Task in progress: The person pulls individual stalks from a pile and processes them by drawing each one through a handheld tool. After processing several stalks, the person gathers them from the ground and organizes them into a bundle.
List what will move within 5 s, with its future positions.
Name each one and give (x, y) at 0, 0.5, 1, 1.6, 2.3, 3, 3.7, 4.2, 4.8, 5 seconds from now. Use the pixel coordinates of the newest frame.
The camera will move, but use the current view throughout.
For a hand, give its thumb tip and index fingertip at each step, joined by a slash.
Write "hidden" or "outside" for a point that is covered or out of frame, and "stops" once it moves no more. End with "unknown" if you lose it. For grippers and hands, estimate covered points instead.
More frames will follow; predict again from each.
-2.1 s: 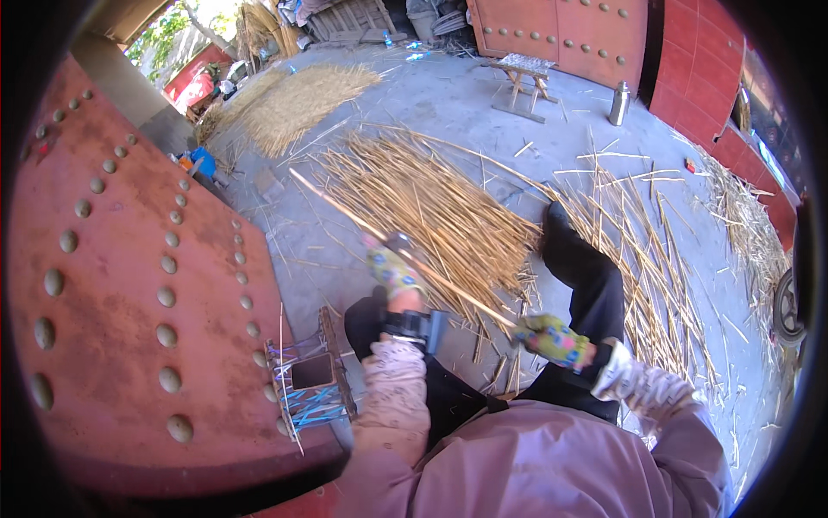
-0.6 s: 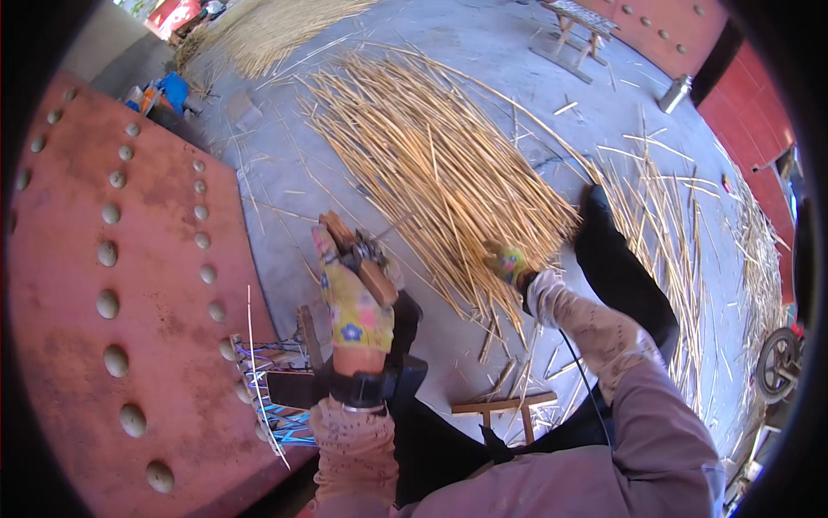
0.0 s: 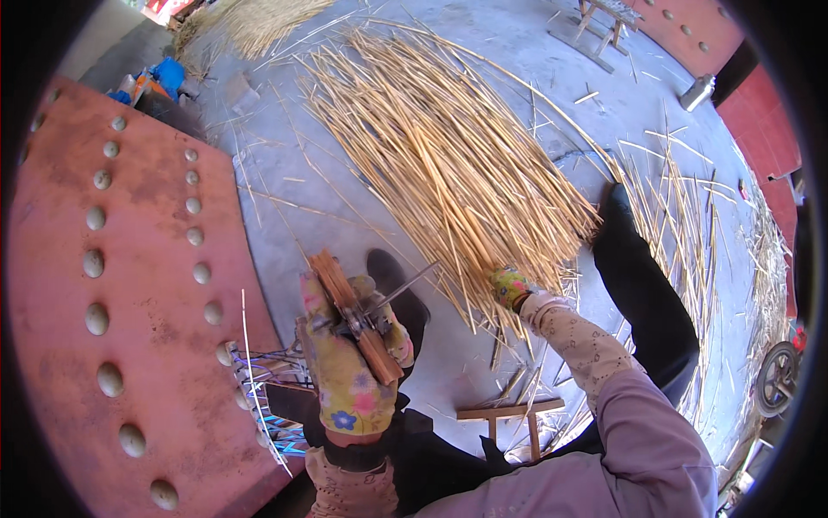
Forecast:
wooden stalk-splitting tool: (356, 319) (380, 316) (383, 316) (398, 319) (446, 294) (539, 447) (543, 492) (532, 397) (345, 292) (448, 290)
dry reed stalk: hidden hidden hidden hidden (447, 206) (684, 241) (686, 353) (474, 82) (242, 255) (242, 181)
left hand: (298, 290)/(359, 286) (327, 282)/(392, 287) (342, 282)/(392, 290) (354, 279)/(407, 288) (417, 260)/(453, 273) (544, 419)/(562, 419) (562, 472)/(561, 470) (516, 366)/(544, 377) (280, 294)/(351, 274) (367, 300)/(425, 283)
right hand: (498, 288)/(490, 273) (493, 271)/(498, 261) (521, 275)/(523, 265) (535, 247)/(539, 241) (525, 313)/(513, 300) (673, 275)/(655, 276) (711, 251)/(705, 261) (584, 373)/(561, 364) (626, 405)/(613, 402) (561, 362)/(555, 361)

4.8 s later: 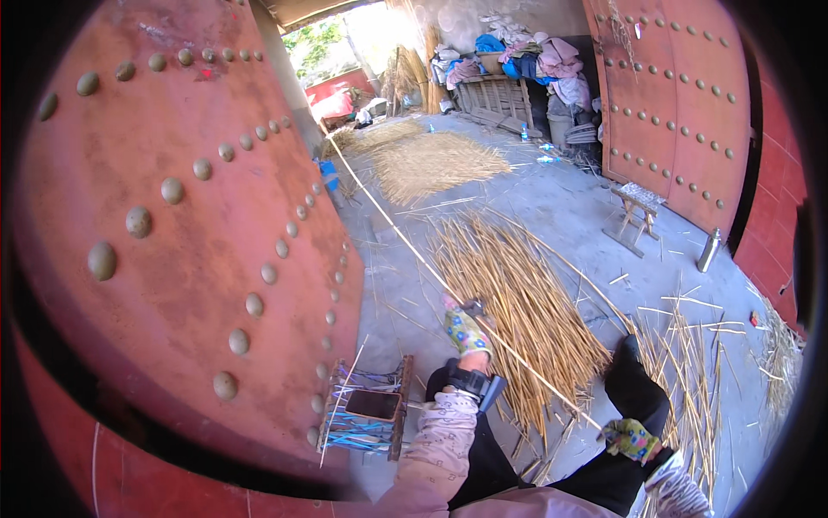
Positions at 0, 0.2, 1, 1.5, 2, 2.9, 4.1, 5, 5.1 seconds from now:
wooden stalk-splitting tool: (471, 308) (507, 330) (528, 339) (529, 343) (410, 299) (496, 332) (539, 426) (544, 465) (545, 465)
dry reed stalk: (440, 278) (441, 259) (471, 274) (558, 334) (621, 381) hidden hidden hidden hidden
dry reed stalk: hidden hidden hidden hidden hidden hidden (594, 270) (626, 374) (625, 372)
left hand: (447, 299)/(475, 304) (472, 326)/(498, 326) (501, 325)/(525, 330) (494, 329)/(520, 334) (384, 296)/(403, 296) (480, 312)/(497, 329) (544, 392)/(552, 417) (550, 459)/(552, 460) (552, 458)/(553, 460)
right hand: (611, 435)/(601, 435) (563, 400)/(560, 405) (557, 394)/(553, 398) (575, 416)/(568, 411) (669, 429)/(670, 428) (567, 391)/(574, 392) (579, 389)/(565, 385) (603, 403)/(597, 405) (602, 402)/(595, 405)

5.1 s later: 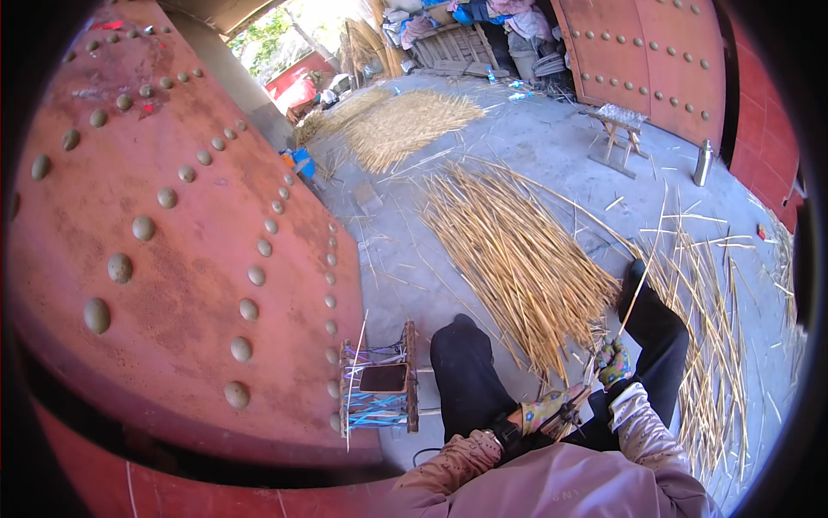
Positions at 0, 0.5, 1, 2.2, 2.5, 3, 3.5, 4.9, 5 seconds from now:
wooden stalk-splitting tool: (567, 412) (567, 411) (546, 379) (550, 302) (508, 270) (511, 276) (434, 273) (462, 289) (467, 288)
dry reed stalk: (634, 302) (635, 299) (654, 289) (533, 209) (487, 248) (467, 259) (501, 313) hidden hidden
left hand: (572, 405)/(575, 405) (578, 402)/(577, 408) (548, 347)/(563, 358) (534, 274)/(552, 299) (485, 253)/(511, 266) (488, 287)/(513, 291) (413, 275)/(437, 271) (442, 293)/(457, 294) (444, 295)/(461, 298)
right hand: (616, 337)/(609, 341) (618, 336)/(609, 341) (634, 302)/(632, 292) (560, 332)/(549, 343) (575, 360)/(572, 372) (578, 324)/(576, 317) (626, 383)/(623, 380) (532, 369)/(531, 364) (534, 373)/(535, 367)

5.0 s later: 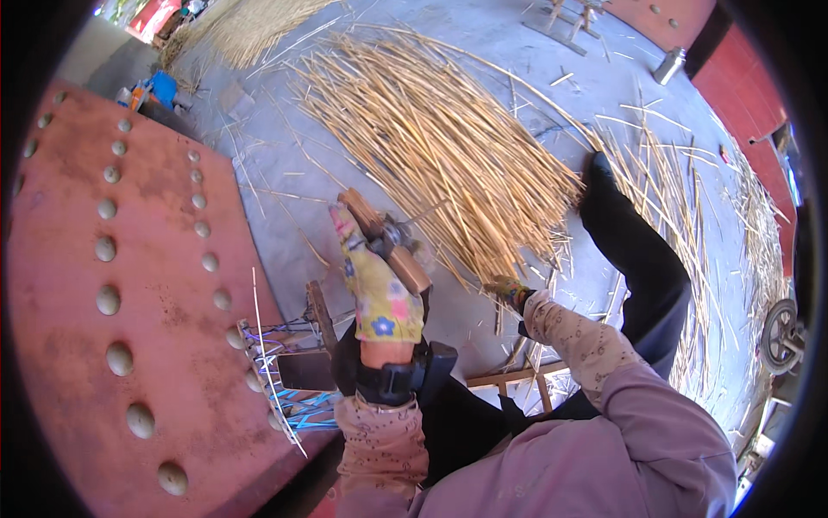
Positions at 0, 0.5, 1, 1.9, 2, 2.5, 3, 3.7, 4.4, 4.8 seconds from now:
wooden stalk-splitting tool: (387, 238) (413, 230) (464, 281) (620, 357) (622, 345) (501, 326) (541, 389) (539, 402) (527, 293) (361, 225)
dry reed stalk: hidden (419, 144) (390, 126) (646, 258) (627, 249) (489, 199) (583, 277) (648, 283) (504, 197) (418, 276)
left hand: (352, 263)/(379, 254) (377, 193)/(415, 208) (440, 249)/(464, 221) (620, 352)/(619, 328) (637, 340)/(614, 314) (504, 276)/(513, 290) (563, 351)/(561, 344) (535, 408)/(545, 374) (501, 254)/(526, 285) (314, 216)/(364, 206)
right hand: (481, 293)/(480, 282) (500, 285)/(488, 289) (526, 343)/(508, 330) (528, 324)/(517, 324) (542, 328)/(531, 329) (517, 403)/(498, 383) (587, 274)/(562, 259) (693, 193)/(686, 189) (565, 313)/(545, 312) (587, 386)/(567, 384)

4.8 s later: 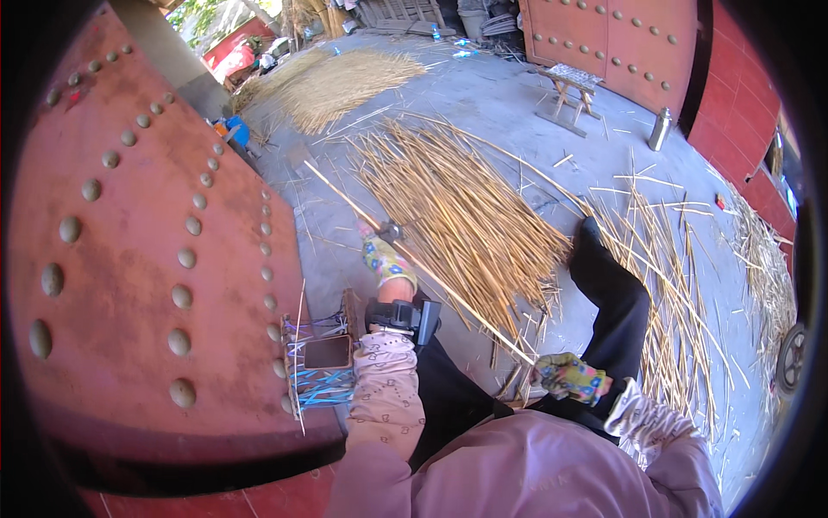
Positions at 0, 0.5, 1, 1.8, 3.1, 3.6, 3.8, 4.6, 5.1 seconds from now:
wooden stalk-splitting tool: (388, 233) (340, 231) (400, 232) (413, 247) (513, 365) (522, 370) (523, 369) (466, 229) (469, 221)
dry reed stalk: (417, 262) (467, 292) hidden hidden hidden hidden hidden hidden hidden
dry reed stalk: hidden hidden hidden hidden (593, 243) (570, 244) (570, 252) (428, 191) (488, 247)
left hand: (363, 222)/(392, 224) (312, 226)/(337, 220) (372, 218)/(396, 220) (387, 236)/(415, 248) (516, 329)/(525, 353) (524, 333)/(527, 363) (524, 330)/(528, 355) (433, 218)/(461, 231) (431, 226)/(459, 232)
right hand: (549, 370)/(534, 373) (625, 364)/(610, 362) (640, 243)/(632, 237) (507, 298)/(509, 300) (621, 172)/(611, 173) (584, 220)/(571, 230) (585, 214)/(573, 226) (514, 305)/(502, 308) (577, 329)/(560, 325)

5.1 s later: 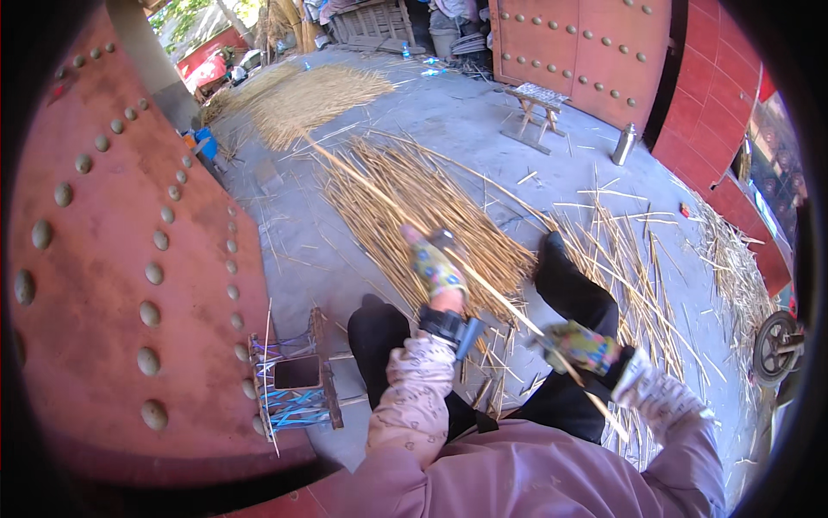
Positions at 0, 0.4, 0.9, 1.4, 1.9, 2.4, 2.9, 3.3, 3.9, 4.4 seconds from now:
wooden stalk-splitting tool: (441, 240) (367, 240) (411, 267) (291, 250) (366, 257) (360, 272) (363, 271) (431, 301) (492, 362) (494, 373)
dry reed stalk: (459, 264) (409, 281) (420, 282) (554, 254) hidden hidden hidden hidden hidden hidden
dry reed stalk: hidden hidden hidden hidden hidden hidden hidden hidden (486, 241) (549, 273)
left hand: (404, 244)/(431, 250) (345, 227)/(372, 232) (369, 260)/(396, 260) (269, 243)/(291, 246) (342, 244)/(366, 251) (335, 256)/(365, 263) (339, 264)/(363, 268) (410, 274)/(429, 289) (489, 329)/(506, 343) (496, 336)/(517, 357)
right hand: (549, 341)/(532, 338) (537, 367)/(527, 382) (508, 355)/(502, 354) (656, 350)/(654, 350) (561, 271)/(550, 263) (453, 326)/(461, 313) (466, 322)/(472, 320) (486, 336)/(476, 340) (541, 385)/(519, 380) (566, 246)/(557, 255)

